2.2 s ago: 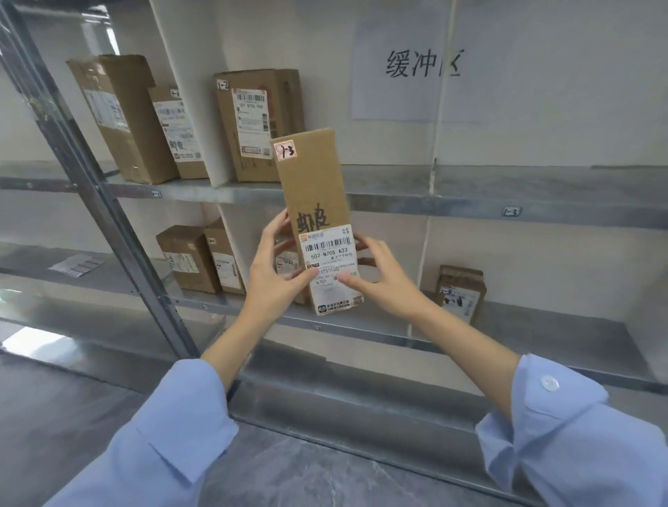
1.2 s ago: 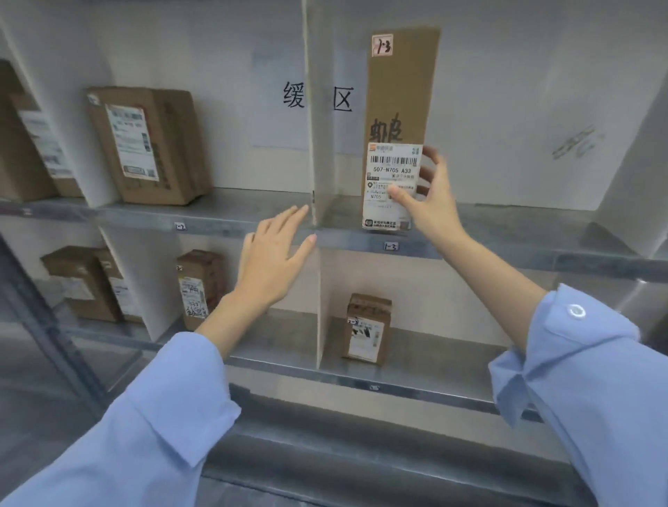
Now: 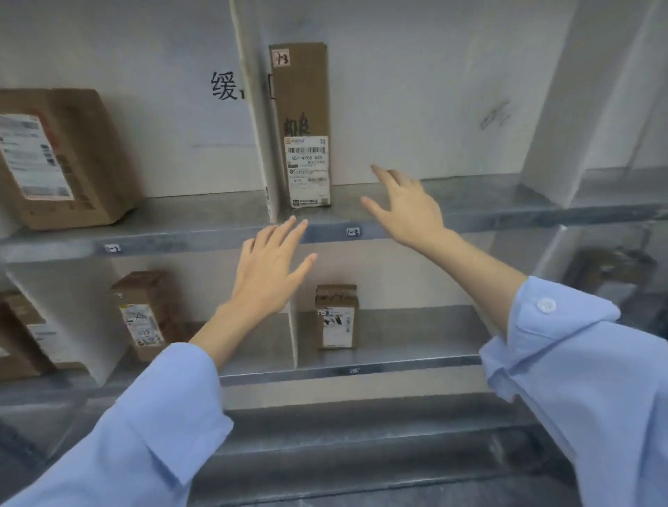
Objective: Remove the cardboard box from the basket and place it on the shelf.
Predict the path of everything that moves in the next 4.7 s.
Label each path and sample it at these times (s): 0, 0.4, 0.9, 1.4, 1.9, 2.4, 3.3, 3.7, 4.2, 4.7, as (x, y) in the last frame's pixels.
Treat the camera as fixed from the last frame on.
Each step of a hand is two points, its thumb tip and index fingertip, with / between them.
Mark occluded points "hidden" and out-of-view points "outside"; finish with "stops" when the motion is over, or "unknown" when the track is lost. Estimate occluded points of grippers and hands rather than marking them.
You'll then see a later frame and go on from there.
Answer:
left hand: (313, 255)/(303, 222) (513, 283)/(506, 245) outside outside outside outside outside outside outside outside
right hand: (365, 195)/(375, 164) (583, 274)/(612, 237) outside outside outside outside outside unknown

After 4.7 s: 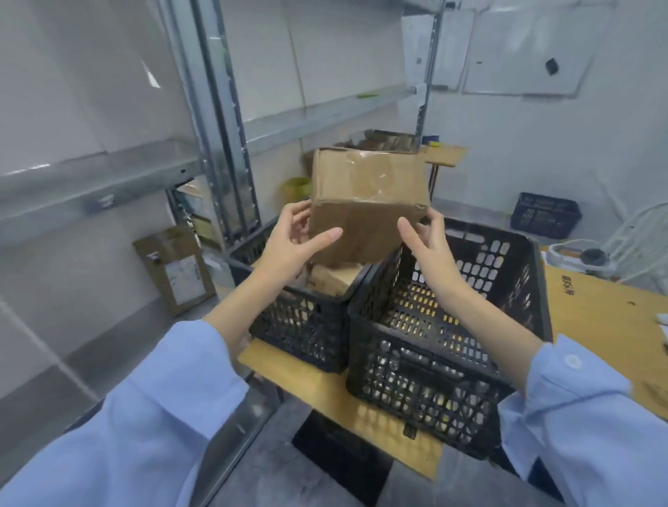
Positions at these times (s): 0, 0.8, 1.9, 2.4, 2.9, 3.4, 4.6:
large cardboard box with red sticker marked 1-4: (368, 204) outside hidden outside outside outside outside
left hand: (336, 229)/(315, 204) outside unknown
right hand: (399, 219)/(416, 203) (9, 365)/(69, 222) outside outside (69, 222)/(98, 152) (46, 171)/(71, 114) (2, 163)/(17, 95)

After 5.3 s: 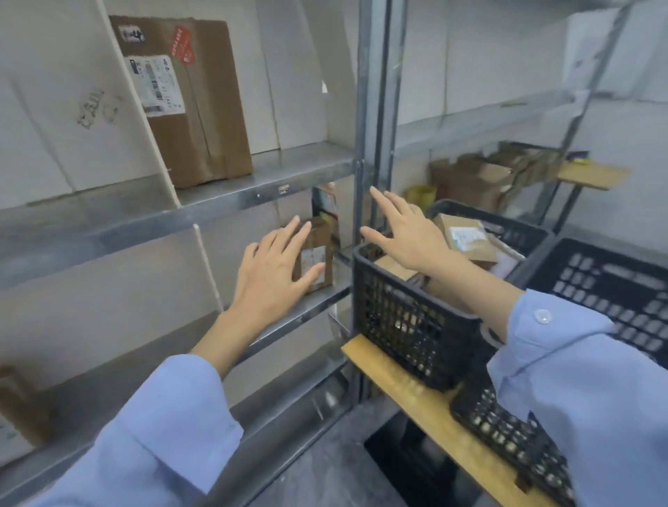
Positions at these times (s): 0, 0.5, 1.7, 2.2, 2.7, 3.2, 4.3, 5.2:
squat cardboard box with torn white and blue label marked 2-2: (464, 239) (464, 239) (457, 241) (455, 229) (454, 202) (415, 199) outside outside
left hand: (320, 263)/(307, 225) (438, 245)/(429, 211) (441, 239)/(452, 211) (434, 237)/(440, 209) (428, 235)/(424, 198) (399, 244)/(375, 201) outside unknown
right hand: (363, 225)/(374, 185) (473, 250)/(491, 222) (443, 252)/(487, 253) (447, 253)/(486, 231) (455, 238)/(482, 198) (434, 247)/(447, 189) (23, 474)/outside outside

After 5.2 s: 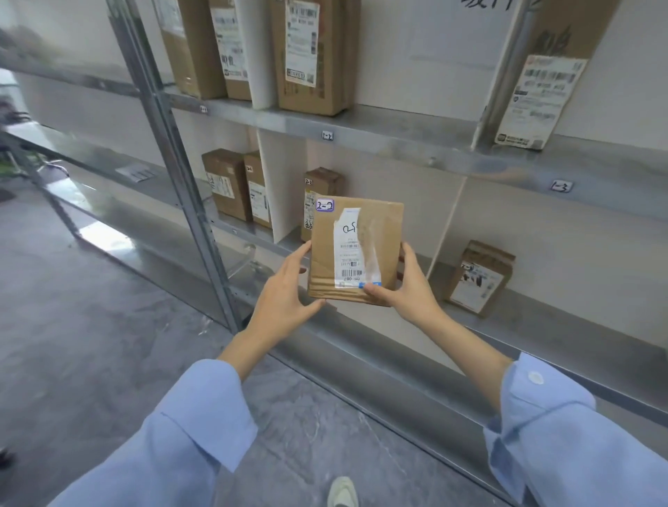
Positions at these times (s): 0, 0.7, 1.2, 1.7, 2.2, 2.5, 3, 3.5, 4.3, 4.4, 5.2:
squat cardboard box with torn white and blue label marked 2-2: (355, 250) (376, 219) (374, 227) (368, 234) stops
left hand: (330, 299)/(311, 239) (329, 240)/(327, 219) (320, 241)/(320, 226) (322, 245)/(325, 224) (369, 262)/(383, 239) (493, 324)/(523, 291) outside unknown
right hand: (359, 285)/(392, 238) (377, 251)/(405, 224) (371, 256)/(399, 239) (375, 260)/(403, 243) (413, 288)/(443, 274) (552, 366)/(613, 353) unknown

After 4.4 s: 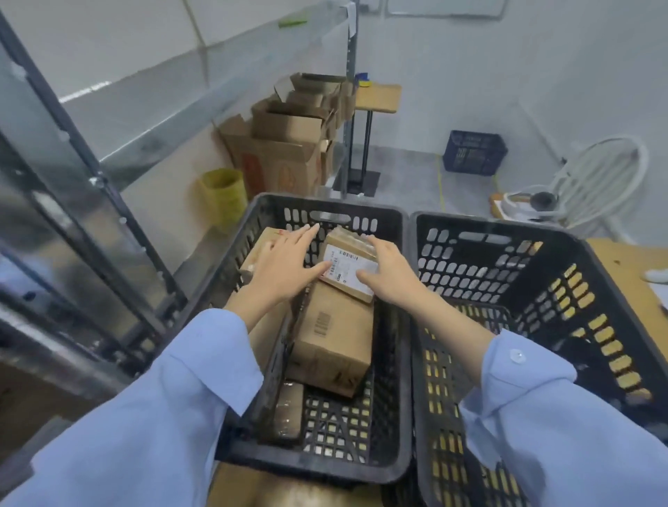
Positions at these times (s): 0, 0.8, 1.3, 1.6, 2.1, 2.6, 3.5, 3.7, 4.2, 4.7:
small cardboard box with white label marked 1-2: (349, 264) (347, 266) (344, 254) (332, 234) (331, 248) (321, 375) hidden hidden hidden hidden
left hand: (330, 257)/(315, 219) (336, 268)/(328, 244) (339, 258)/(323, 228) (323, 248)/(297, 216) (316, 266)/(283, 225) (322, 427)/(211, 367) unknown
right hand: (358, 271)/(369, 234) (357, 261)/(358, 240) (358, 249)/(355, 228) (354, 238)/(353, 208) (364, 253)/(367, 221) (367, 375)/(367, 300) unknown

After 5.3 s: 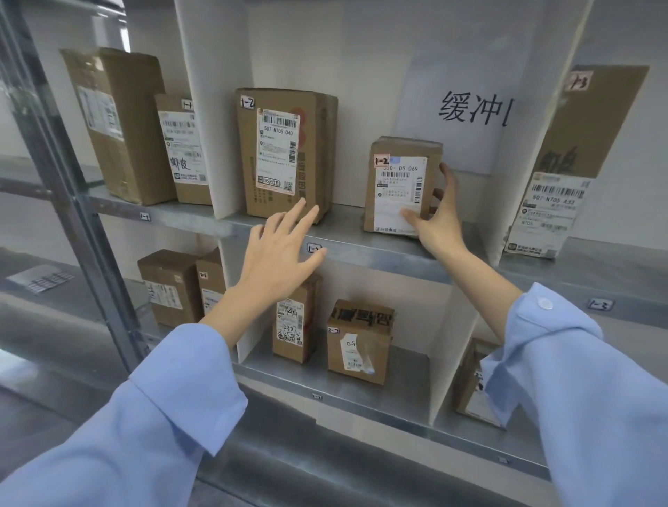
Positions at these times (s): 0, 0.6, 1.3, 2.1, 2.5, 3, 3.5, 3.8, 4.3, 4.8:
left hand: (322, 247)/(313, 206) (362, 286)/(353, 237) outside unknown
right hand: (405, 212)/(441, 167) (441, 254)/(453, 218) outside unknown

